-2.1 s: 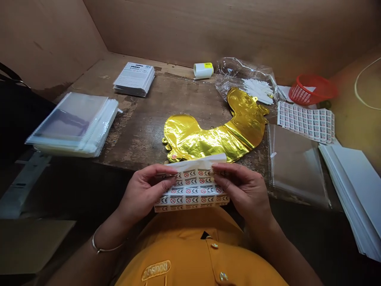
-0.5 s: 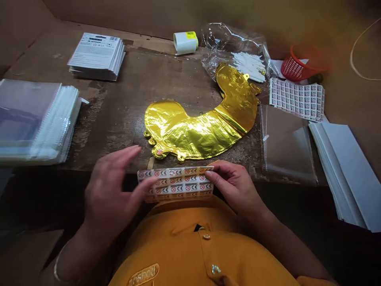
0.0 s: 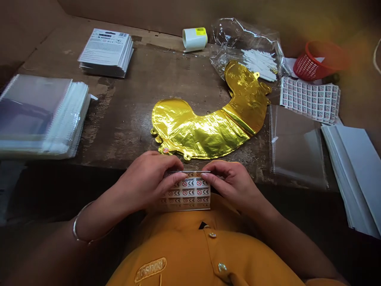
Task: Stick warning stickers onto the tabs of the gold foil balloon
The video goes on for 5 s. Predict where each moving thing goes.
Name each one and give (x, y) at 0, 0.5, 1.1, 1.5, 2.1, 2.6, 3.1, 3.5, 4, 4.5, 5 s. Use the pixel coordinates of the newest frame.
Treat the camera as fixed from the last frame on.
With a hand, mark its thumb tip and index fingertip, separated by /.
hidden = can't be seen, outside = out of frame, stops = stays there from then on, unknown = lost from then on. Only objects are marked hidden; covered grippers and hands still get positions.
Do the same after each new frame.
sheet of CE warning stickers: (183, 191) (171, 200) (169, 200) (169, 200) (176, 189) (161, 192) (169, 170) (170, 172) (170, 172) (168, 175) (161, 170)
small warning sticker: hidden hidden hidden hidden hidden hidden (196, 138) (174, 141) (171, 142) hidden hidden
left hand: (186, 176)/(183, 172) (188, 175)/(185, 181) (187, 175)/(184, 180) (187, 175)/(183, 180) (176, 177)/(177, 182) (176, 166)/(173, 174) (165, 164)/(166, 167) (166, 166)/(165, 171) (165, 166)/(166, 171) (164, 169)/(165, 173) (154, 162)/(154, 164)
right hand: (203, 173)/(201, 178) (200, 169)/(198, 159) (198, 178)/(190, 175) (196, 173)/(189, 169) (204, 146)/(203, 148) (182, 161)/(180, 159) (199, 136)/(198, 137) (178, 138)/(178, 141) (175, 140)/(176, 143) (177, 152)/(170, 147) (177, 137)/(182, 144)

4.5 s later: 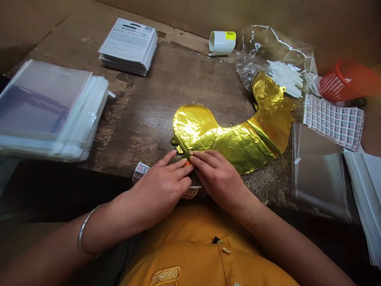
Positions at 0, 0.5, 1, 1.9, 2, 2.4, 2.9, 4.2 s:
sheet of CE warning stickers: (189, 192) (185, 188) (184, 193) (189, 192) (203, 191) (194, 193) (192, 191) (190, 191)
gold foil balloon: (235, 145) (238, 141) (246, 136) (285, 116) (309, 107) (277, 113) (279, 108) (277, 91)
left hand: (186, 185)/(185, 188) (178, 178)/(177, 179) (196, 175)/(192, 176) (196, 178)/(190, 181) (200, 181)/(194, 184) (197, 178)/(190, 183) (196, 175)/(194, 181) (196, 174)/(196, 180)
right hand: (200, 166)/(192, 159) (202, 150)/(206, 158) (226, 131)/(222, 140) (301, 104)/(297, 101) (271, 126)/(262, 123) (301, 80)/(296, 91) (299, 83)/(297, 81) (297, 81)/(294, 78)

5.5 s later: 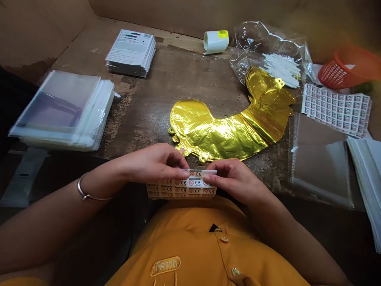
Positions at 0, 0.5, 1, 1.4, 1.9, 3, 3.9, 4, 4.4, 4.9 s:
sheet of CE warning stickers: (182, 185) (185, 182) (181, 194) (176, 203) (175, 204) (176, 203) (189, 172) stops
left hand: (190, 173)/(187, 175) (183, 175)/(184, 169) (194, 176)/(190, 180) (195, 175)/(191, 181) (194, 176)/(190, 180) (193, 174)/(189, 179) (177, 167)/(180, 171) (178, 167)/(180, 170) stops
right hand: (203, 179)/(204, 181) (202, 177)/(205, 180) (207, 171)/(204, 164) (203, 178)/(196, 173) (202, 182)/(191, 172) (201, 176)/(191, 172) (196, 138)/(196, 143) (194, 139)/(194, 143) (191, 141)/(191, 144) (191, 142)/(192, 146)

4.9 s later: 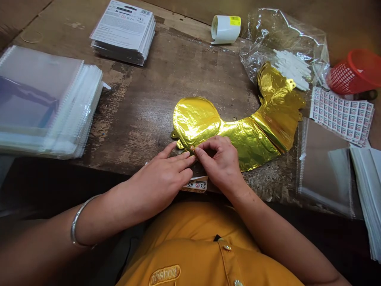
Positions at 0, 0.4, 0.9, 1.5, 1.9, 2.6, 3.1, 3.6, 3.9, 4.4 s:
sheet of CE warning stickers: (195, 184) (195, 184) (188, 188) (201, 189) (198, 188) (199, 189) (199, 189) (190, 204) (185, 201) (183, 202)
gold foil balloon: (239, 137) (239, 137) (239, 137) (243, 132) (240, 136) (285, 105) (281, 95) stops
left hand: (186, 178)/(186, 180) (183, 177)/(188, 179) (175, 181)/(176, 183) (194, 174)/(190, 177) (197, 175)/(194, 177) (196, 175)/(193, 180) (193, 185)/(189, 183) (200, 185)/(193, 188) stops
right hand: (197, 148)/(198, 152) (201, 140)/(205, 137) (196, 164)/(189, 155) (211, 133)/(220, 148) (207, 160)/(205, 146) (319, 88)/(309, 92) (213, 181)/(214, 186) (210, 178)/(209, 169) (206, 178)/(203, 175) (205, 185)/(200, 181)

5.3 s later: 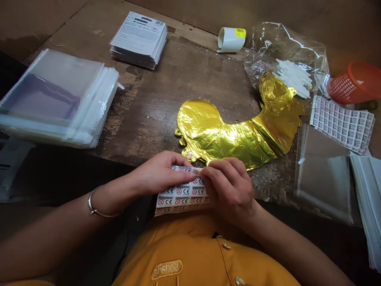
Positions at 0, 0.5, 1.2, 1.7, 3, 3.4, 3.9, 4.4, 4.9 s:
sheet of CE warning stickers: (182, 193) (184, 195) (196, 185) (197, 181) (196, 181) (196, 183) (194, 180) (204, 185) (201, 184)
gold foil balloon: (235, 141) (235, 141) (235, 141) (235, 141) (235, 141) (235, 141) (237, 133) (247, 133) (246, 135)
small warning sticker: hidden hidden (209, 151) (202, 143) (194, 147) hidden hidden hidden hidden
left hand: (198, 176)/(192, 179) (200, 178)/(194, 182) (195, 171)/(191, 175) (186, 171)/(186, 171) (186, 170)/(184, 171) (185, 170)/(185, 171) (180, 169)/(179, 170) (198, 169)/(194, 171) (198, 168)/(192, 171)
right hand: (205, 176)/(201, 174) (206, 174)/(206, 179) (215, 144)/(217, 148) (204, 138)/(206, 145) (197, 144)/(199, 150) (215, 141)/(213, 137) (204, 149)/(204, 153) (209, 134)/(217, 149) (212, 162)/(211, 145)

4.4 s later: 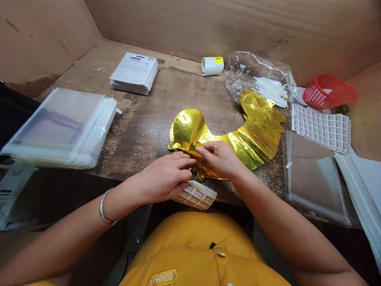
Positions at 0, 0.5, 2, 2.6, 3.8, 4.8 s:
sheet of CE warning stickers: (195, 195) (192, 194) (188, 198) (181, 199) (186, 195) (186, 196)
gold foil balloon: (226, 145) (227, 147) (257, 114) stops
left hand: (189, 180)/(186, 182) (189, 180)/(184, 183) (190, 185)/(185, 182) (187, 182)/(185, 187) (179, 180)/(182, 178) (179, 181)/(182, 179)
right hand: (197, 147)/(205, 160) (202, 173)/(200, 157) (202, 177)/(200, 171) (191, 181)/(190, 181) (191, 156)/(193, 161) (189, 157)/(192, 159)

